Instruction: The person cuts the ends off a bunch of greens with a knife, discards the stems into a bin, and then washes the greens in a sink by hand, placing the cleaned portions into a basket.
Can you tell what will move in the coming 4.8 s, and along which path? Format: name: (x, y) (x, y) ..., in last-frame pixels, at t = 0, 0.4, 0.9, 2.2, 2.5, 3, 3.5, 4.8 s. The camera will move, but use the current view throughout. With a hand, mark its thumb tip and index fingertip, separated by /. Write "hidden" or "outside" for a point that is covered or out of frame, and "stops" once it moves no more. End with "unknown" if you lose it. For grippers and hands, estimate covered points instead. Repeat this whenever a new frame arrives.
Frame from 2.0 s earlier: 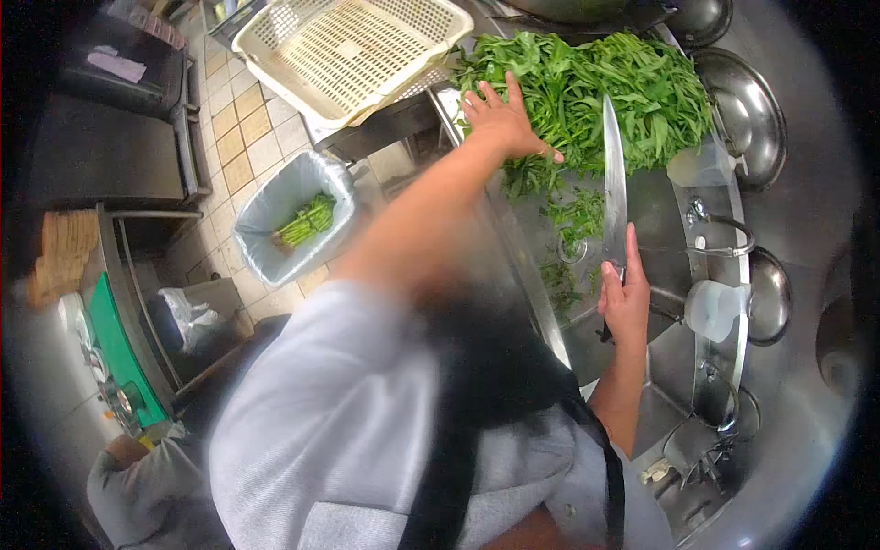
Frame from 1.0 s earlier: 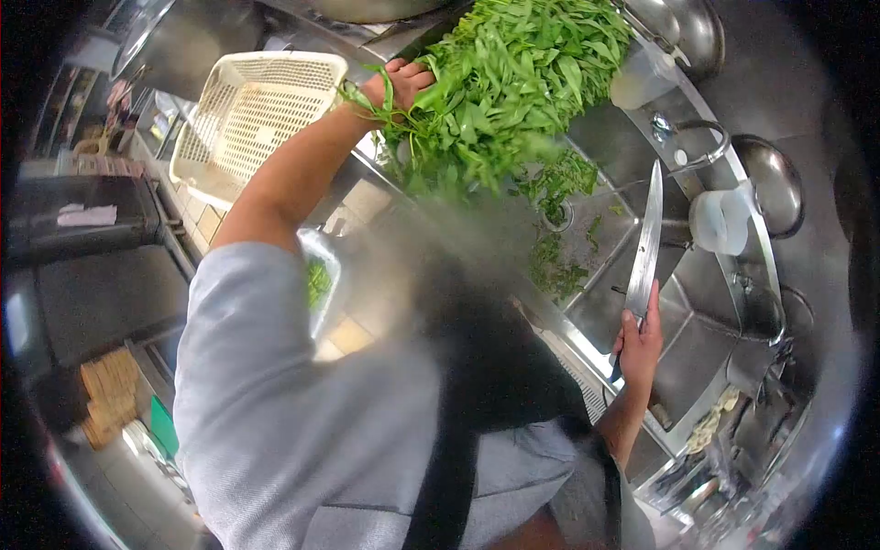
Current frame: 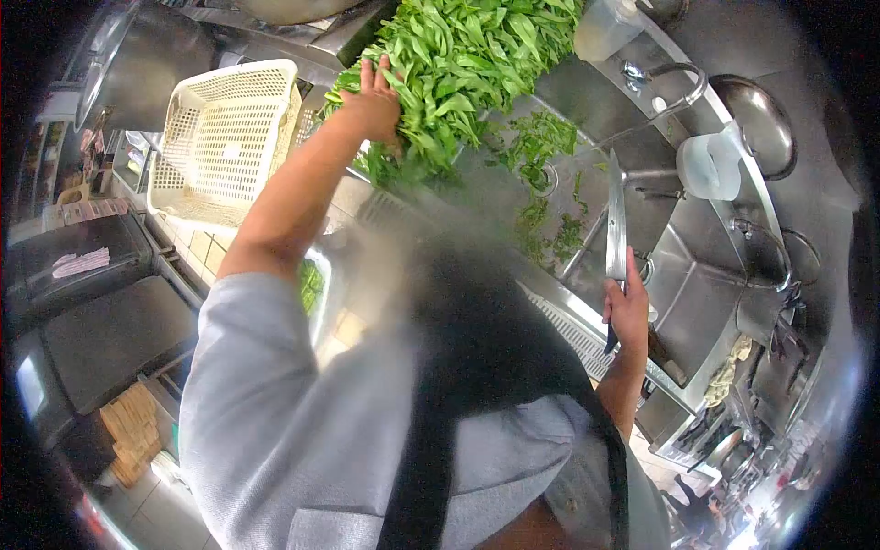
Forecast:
long kitchen knife: (616, 247) (622, 209) (622, 223) (663, 200) (642, 155) (676, 256) (650, 280) (463, 268)
pile of leafy greens: (454, 76) (452, 56) stops
left hand: (392, 147)/(391, 86) (370, 79)/(361, 35) (632, 137)/(625, 132) (654, 114)/(637, 120) (644, 167)/(631, 168) (627, 61)/(619, 80) (627, 70)/(624, 62) (314, 366)/(312, 365)
right hand: (610, 282)/(628, 247) (623, 222)/(630, 197) (623, 244)/(630, 214) (655, 255)/(662, 225) (643, 213)/(645, 185) (670, 315)/(677, 290) (648, 334)/(655, 311) (514, 324)/(503, 278)

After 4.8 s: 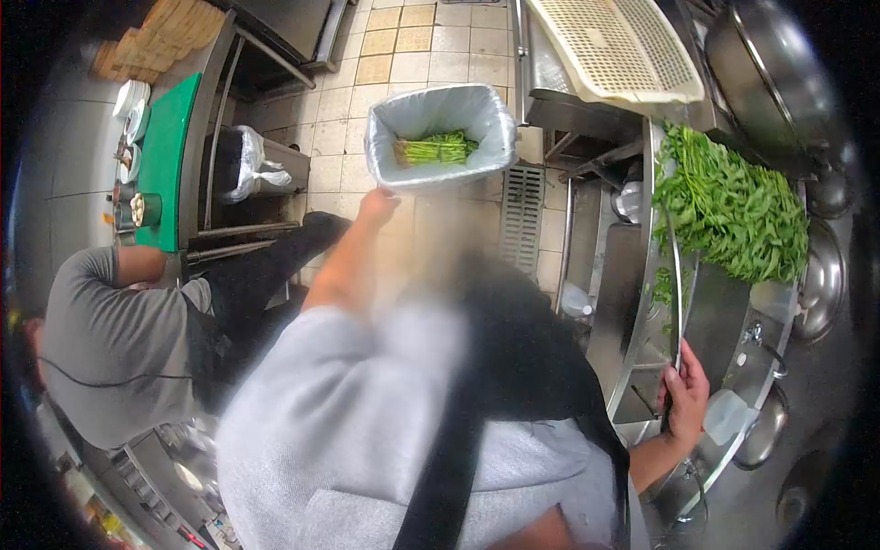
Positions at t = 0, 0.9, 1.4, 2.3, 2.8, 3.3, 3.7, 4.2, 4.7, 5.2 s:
long kitchen knife: (678, 309) (602, 265) (612, 282) (625, 310) (627, 334) (650, 331) (654, 366) (593, 258) (324, 143) (210, 81)
cream plastic basket: (616, 41) (616, 41) (616, 41) (625, 63) (501, 102) (513, 204) (545, 197) stops
waste bin with pale liner: (440, 136) (441, 140) (460, 190) (579, 196) stops
left hand: (399, 198)/(392, 194) (400, 182)/(390, 184) (408, 232)/(396, 225) (592, 56)/(577, 56) (446, 166)/(444, 151) (497, 276)/(498, 271) (536, 264)/(530, 258) (480, 257)/(479, 244) (363, 171)/(378, 179) (219, 78)/(224, 78)
right hand: (669, 368)/(681, 339) (606, 298)/(611, 274) (613, 306)/(616, 284) (625, 342)/(631, 317) (620, 373)/(629, 349) (647, 378)/(655, 349) (647, 408)/(658, 381) (597, 320)/(603, 287) (354, 189)/(342, 129) (306, 77)/(305, 44)

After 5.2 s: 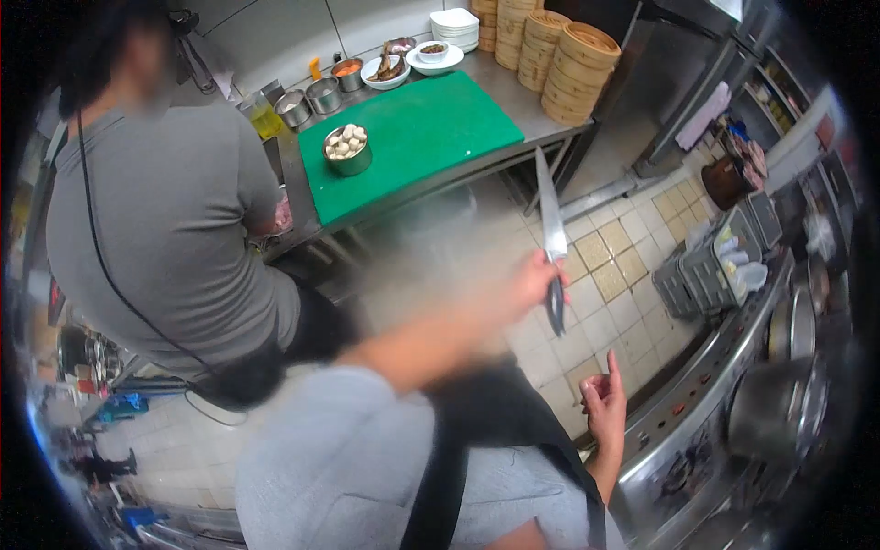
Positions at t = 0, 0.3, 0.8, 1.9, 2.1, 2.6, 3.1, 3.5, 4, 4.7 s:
long kitchen knife: (553, 241) (459, 86) (368, 31) hidden hidden hidden hidden hidden hidden hidden
left hand: (560, 259)/(560, 261) (461, 79)/(463, 87) (363, 22)/(373, 24) (348, 13)/(360, 17) outside (622, 275)/(625, 271) (584, 462)/(590, 464) outside outside outside
right hand: (585, 380)/(613, 347) (629, 288)/(641, 260) (614, 223)/(625, 214) (610, 260)/(623, 265) (586, 316)/(599, 322) (497, 476)/(503, 487) (344, 421)/(346, 426) (333, 490)/(334, 494) outside outside

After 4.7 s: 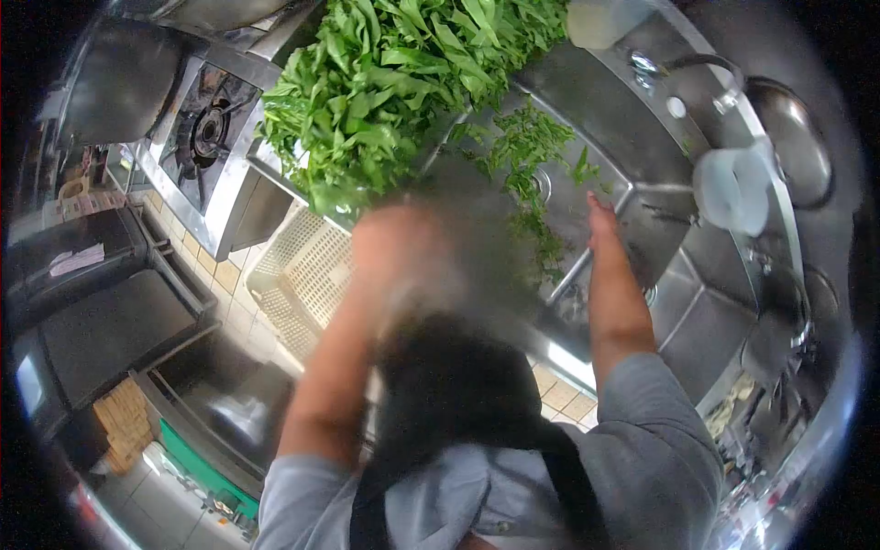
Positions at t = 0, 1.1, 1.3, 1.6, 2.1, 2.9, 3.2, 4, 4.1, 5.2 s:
clump of green leaf scraps: (527, 158) (468, 227) (506, 210) (529, 223) (541, 230) (531, 257) (532, 258) (534, 268) (527, 271) (557, 294)
left hand: (431, 220)/(420, 221) (412, 221)/(407, 221) (414, 219)/(407, 220) stops
right hand: (588, 190)/(607, 201) (464, 119)/(477, 96) (439, 200)/(436, 173) (514, 237)/(503, 218) (481, 229)/(474, 206) (523, 190)/(525, 179) (527, 203)/(526, 195) (548, 220)/(556, 212) (527, 241)/(531, 228) (525, 286)/(522, 276)

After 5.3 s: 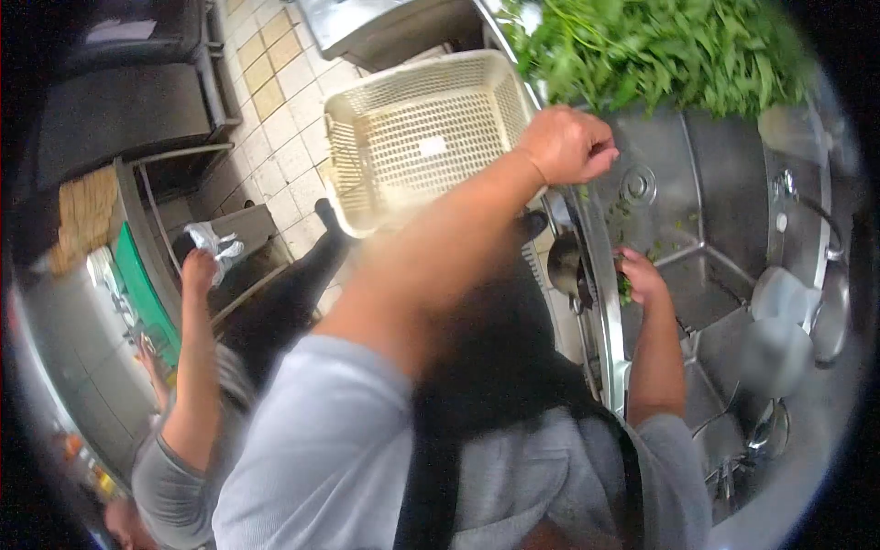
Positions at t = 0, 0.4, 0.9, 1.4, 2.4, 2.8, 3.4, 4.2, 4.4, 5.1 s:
pile of leafy greens: (653, 55) (653, 55) (653, 55) (653, 55) (700, 14) (656, 11) (644, 36) (692, 168) (700, 185) (665, 151)
cream plastic basket: (426, 140) (432, 145) (337, 201) (392, 170) (386, 138) stops
clump of green leaf scraps: (624, 285) (650, 258) (508, 126) hidden hidden hidden hidden hidden hidden hidden
left hand: (603, 152)/(595, 142) (344, 177)/(322, 168) (279, 287)/(271, 272) (320, 238)/(317, 227) outside/(481, 4) outside outside (626, 185)/(630, 126) (647, 194)/(629, 144) (662, 155)/(637, 137)
right hand: (613, 262)/(608, 249) (665, 240)/(662, 219) (513, 93)/(519, 70) (524, 127)/(525, 106) unknown

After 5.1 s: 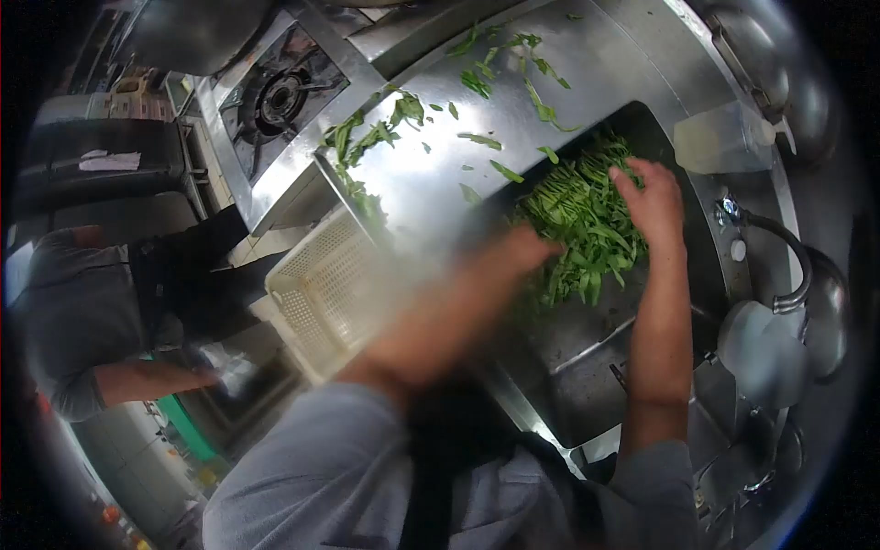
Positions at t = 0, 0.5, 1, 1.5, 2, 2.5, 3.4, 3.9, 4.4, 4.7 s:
cream plastic basket: (330, 296) (351, 294) (364, 295) (367, 272) (347, 289) (304, 311) (361, 288) (321, 260) stops
left hand: (557, 249)/(537, 231) (316, 311)/(315, 295) (334, 346)/(333, 330) (307, 340)/(288, 340) (282, 359)/(278, 355) (258, 386)/(255, 382) (328, 314)/(296, 302) (515, 212)/(497, 147) (543, 194)/(567, 141) unknown
right hand: (607, 179)/(628, 150) (431, 90)/(451, 48) (362, 233)/(356, 199) (527, 387)/(532, 379) (560, 392)/(564, 381) (338, 302)/(344, 287) (644, 426)/(640, 417) (673, 351)/(665, 341) (729, 200)/(717, 197) (729, 191)/(718, 188)

